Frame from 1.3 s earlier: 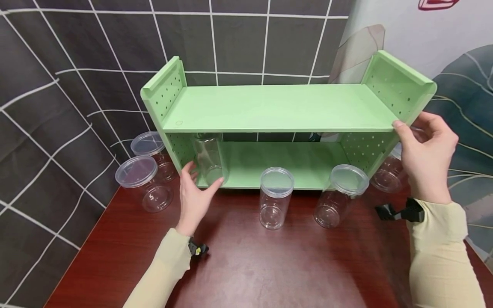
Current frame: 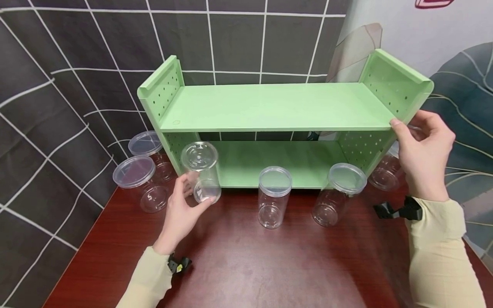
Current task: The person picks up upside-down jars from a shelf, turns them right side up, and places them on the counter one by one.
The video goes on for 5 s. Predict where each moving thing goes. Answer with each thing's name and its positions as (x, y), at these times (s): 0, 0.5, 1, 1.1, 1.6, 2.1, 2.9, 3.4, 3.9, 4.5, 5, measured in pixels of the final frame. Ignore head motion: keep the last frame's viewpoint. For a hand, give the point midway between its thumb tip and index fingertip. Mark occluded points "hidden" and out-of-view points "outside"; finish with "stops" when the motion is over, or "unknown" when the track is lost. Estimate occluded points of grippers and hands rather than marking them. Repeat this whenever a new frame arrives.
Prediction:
clear plastic jar with lid: (203, 172) (204, 174) (230, 184) (237, 190) (261, 212) (276, 223) (259, 234) (257, 220) (252, 219) (229, 218) (219, 198)
left hand: (205, 187) (204, 191) (215, 199) (220, 203) (242, 221) (255, 227) (260, 236) (217, 194) (156, 136) (158, 115) (158, 113)
right hand: (403, 115) (404, 116) (423, 109) (424, 107) (334, 164) (290, 210) (268, 234) (262, 229) (257, 225) (234, 222) (224, 200)

